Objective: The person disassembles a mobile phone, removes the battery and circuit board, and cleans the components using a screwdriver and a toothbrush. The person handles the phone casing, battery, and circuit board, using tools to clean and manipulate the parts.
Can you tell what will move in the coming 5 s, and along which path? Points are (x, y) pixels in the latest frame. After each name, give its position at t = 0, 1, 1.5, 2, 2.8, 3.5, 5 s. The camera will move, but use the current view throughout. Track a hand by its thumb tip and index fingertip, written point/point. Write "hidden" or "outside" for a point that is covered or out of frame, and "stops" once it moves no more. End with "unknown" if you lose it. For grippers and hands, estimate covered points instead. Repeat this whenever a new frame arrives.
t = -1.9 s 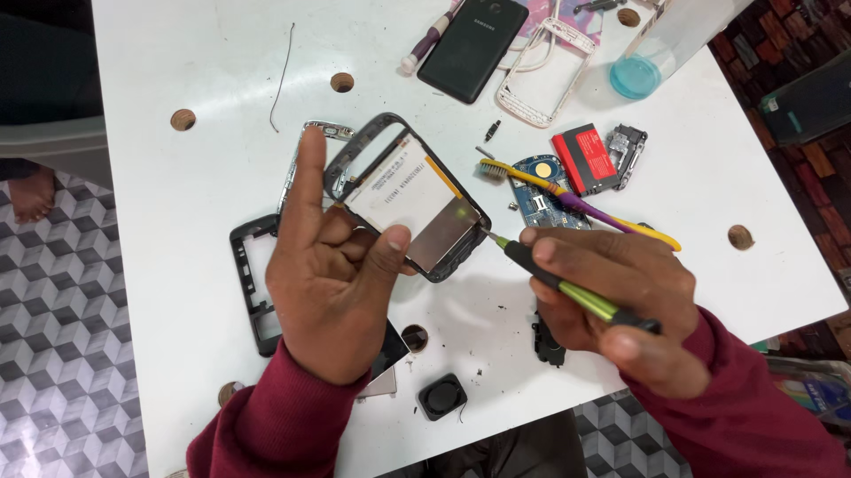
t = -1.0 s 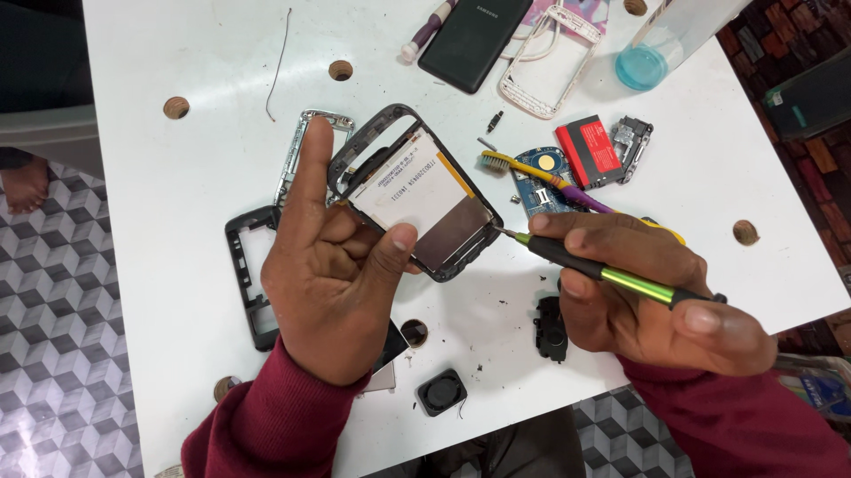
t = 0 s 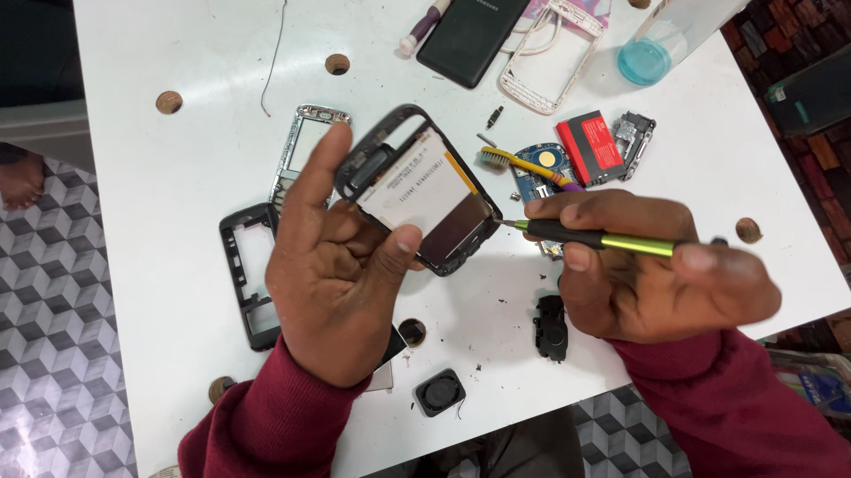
black phone front with screen: (418, 190) (405, 191) (430, 215) (481, 235) (499, 217) (468, 194) (436, 216)
green and black screwdriver: (605, 240) (658, 265) hidden hidden hidden hidden hidden
black hollow phone frame: (255, 276) (255, 276) (255, 276) (255, 276) (255, 276) (255, 276) (212, 240)
left hand: (409, 225)/(333, 133) (388, 216)/(309, 121) (415, 232)/(367, 167) (436, 259)/(432, 206) (472, 275)/(460, 221) (441, 249)/(415, 176) (327, 227)/(264, 188)
right hand: (574, 241)/(658, 236) (617, 243)/(638, 218) (504, 268)/(529, 237) (593, 199)/(585, 213) (576, 158)/(615, 155) (550, 184)/(553, 165) (598, 136)/(606, 128)

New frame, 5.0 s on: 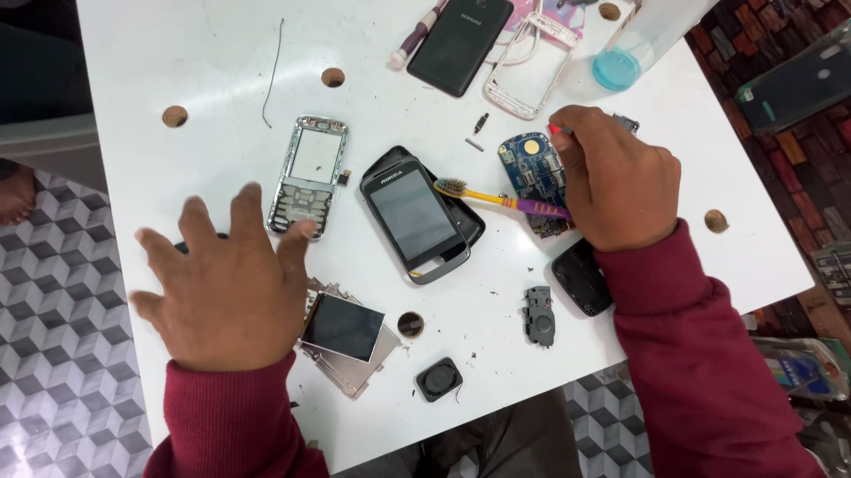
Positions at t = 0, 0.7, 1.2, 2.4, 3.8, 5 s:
green and black screwdriver: hidden hidden (585, 172) (486, 149) (463, 174) (490, 132)
small black square speaker: (437, 380) (437, 380) hidden (396, 199) (414, 214) (409, 209)
black hollow phone frame: (199, 247) (260, 303) stops
small LCD on metal keypad plate: (342, 329) (362, 272) (341, 350) stops
left hand: (312, 231)/(249, 196) (445, 387)/(430, 329) (449, 316)/(481, 296) (399, 217)/(390, 194) (388, 243)/(408, 208) (412, 234)/(403, 188)
right hand: (560, 132)/(567, 124) (594, 123)/(605, 109) (568, 203)/(620, 135) (510, 153)/(534, 106) (445, 181)/(457, 141) (459, 170)/(553, 53)

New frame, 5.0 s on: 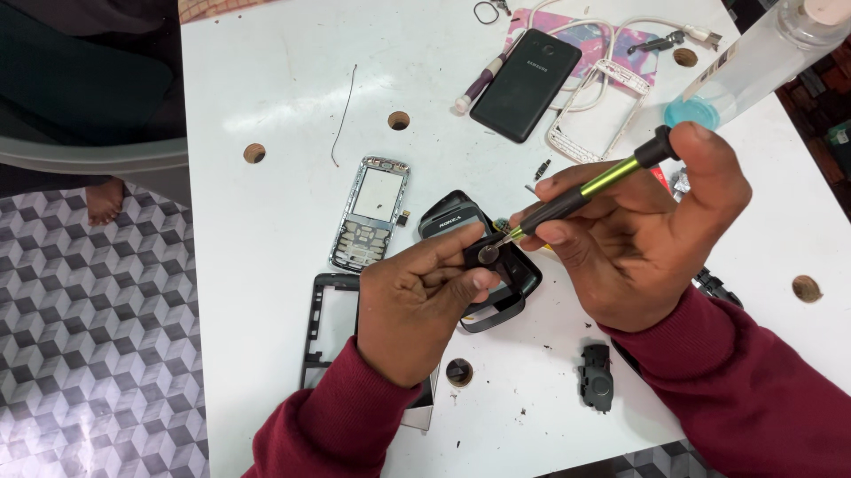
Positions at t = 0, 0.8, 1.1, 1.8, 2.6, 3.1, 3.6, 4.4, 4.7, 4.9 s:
green and black screwdriver: (585, 191) (520, 246) (501, 220) (546, 188) (529, 209) (524, 224) (524, 239) (516, 269) (503, 283) (501, 283)
small black square speaker: (487, 254) (486, 270) (479, 268) (507, 237) (492, 260) (485, 266) (483, 275) (477, 279) (473, 284) (473, 286)
left hand: (485, 275)/(477, 227) (466, 274)/(474, 219) (487, 285)/(481, 213) (476, 269)/(470, 233) (461, 252)/(453, 250) (477, 263)/(472, 255) (464, 274)/(455, 270) (451, 287)/(455, 282) (443, 295)/(443, 301) (437, 302)/(435, 306)
right hand: (543, 222)/(669, 124) (509, 276)/(503, 198) (500, 265)/(478, 229) (528, 233)/(504, 217) (504, 261)/(499, 241) (500, 261)/(491, 249) (506, 257)/(484, 256) (489, 284)/(481, 284) (489, 293)/(474, 291) (485, 288)/(471, 291)

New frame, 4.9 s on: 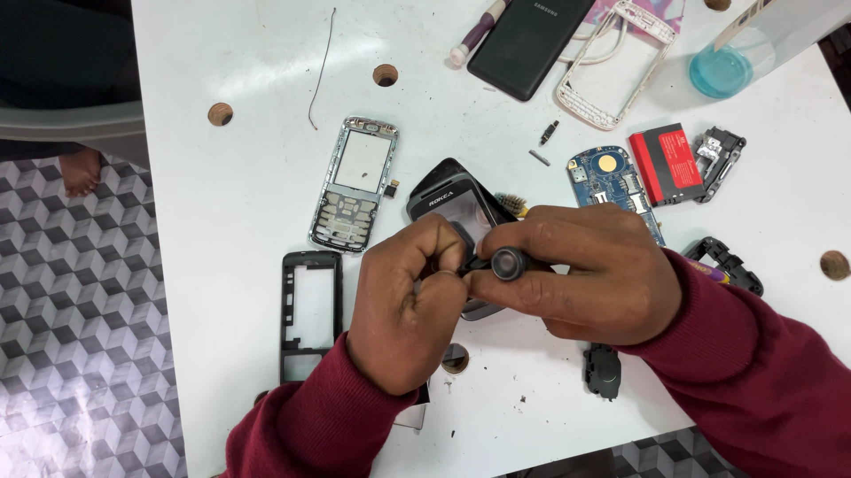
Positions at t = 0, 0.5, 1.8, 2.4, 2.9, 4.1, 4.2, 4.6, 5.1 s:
green and black screwdriver: (508, 264) (611, 167) (569, 204) (551, 213) (536, 226) (555, 209) (546, 216) (526, 246) (536, 225)
small black square speaker: (476, 267) hidden (495, 247) (491, 248) (487, 251) (492, 246) (490, 248) (480, 262) (477, 262)
left hand: (435, 283)/(433, 289) (418, 272)/(427, 279) (424, 267)/(433, 265) (466, 249)/(467, 232) (457, 252)/(464, 240) (470, 255)/(468, 233) (467, 259)/(468, 240) (455, 270)/(453, 263) (433, 278)/(439, 274)
right hand: (489, 270)/(473, 275) (566, 187)/(539, 200) (548, 203)/(518, 216) (534, 218)/(504, 232) (519, 232)/(491, 240) (537, 225)/(506, 230) (524, 229)/(495, 235) (499, 254)/(479, 261) (525, 228)/(492, 243)

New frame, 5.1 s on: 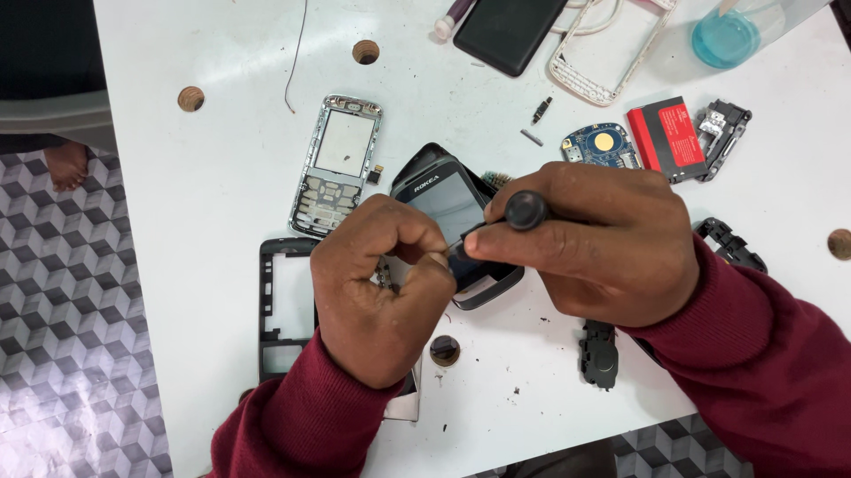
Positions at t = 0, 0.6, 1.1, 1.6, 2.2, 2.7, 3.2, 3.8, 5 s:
green and black screwdriver: (525, 211) (525, 206) (516, 229) (515, 237) (512, 235) (517, 221) (536, 168) (584, 154) (521, 226)
small black square speaker: (464, 252) (462, 247) (466, 260) (461, 267) (459, 268) (455, 271) (471, 224) (457, 233) (462, 264)
left hand: (421, 269)/(426, 265) (451, 259)/(441, 242) (443, 259)/(437, 255) (430, 270)/(432, 262) (421, 282)/(426, 268) (403, 294)/(414, 281) (467, 240)/(448, 214) (460, 231)/(452, 200) (450, 232)/(428, 172)
right hand: (515, 215)/(476, 232) (492, 236)/(480, 235) (496, 243)/(480, 255) (495, 241)/(466, 259) (492, 238)/(465, 251) (499, 222)/(472, 238) (495, 225)/(500, 216) (521, 200)/(520, 195) (497, 235)/(496, 243)

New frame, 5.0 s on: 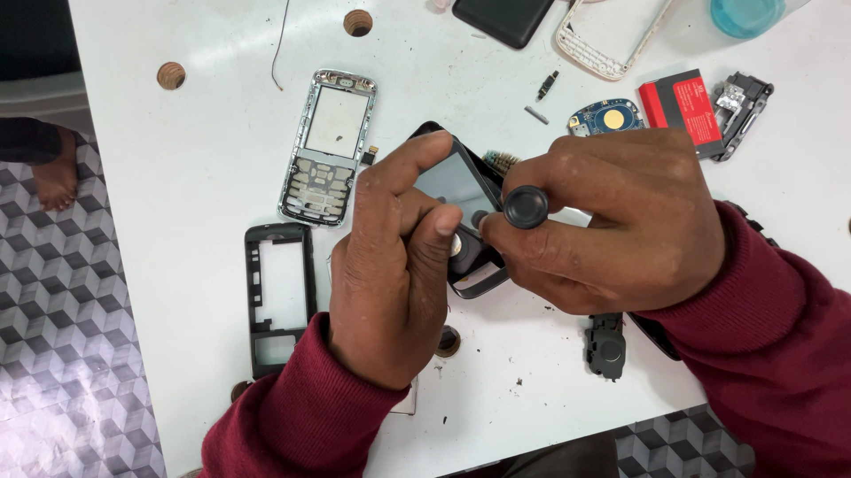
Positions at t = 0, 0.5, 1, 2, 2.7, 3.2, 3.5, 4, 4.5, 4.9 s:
green and black screwdriver: (525, 207) (528, 194) (557, 177) (578, 162) (582, 145) (553, 164) (567, 136) (544, 159) (544, 157) (537, 168)
small black square speaker: (461, 248) (465, 245) (472, 248) (470, 240) (474, 233) (470, 227) (467, 221) (482, 225) stops
left hand: (448, 214)/(425, 150) (448, 210)/(466, 179) (461, 219)/(474, 217) (449, 213)/(462, 212) (488, 231)/(480, 205) (488, 222)/(487, 200) (473, 216)/(471, 208) (479, 223)/(476, 218) (482, 245)/(480, 256) (477, 245)/(471, 249)
right hand: (499, 217)/(498, 225) (504, 216)/(516, 218) (536, 198)/(525, 201) (510, 215)/(502, 188) (509, 196)/(511, 167) (497, 205)/(487, 184) (500, 228)/(497, 172) (498, 208)/(500, 192) (500, 209)/(516, 195) (518, 232)/(501, 205)

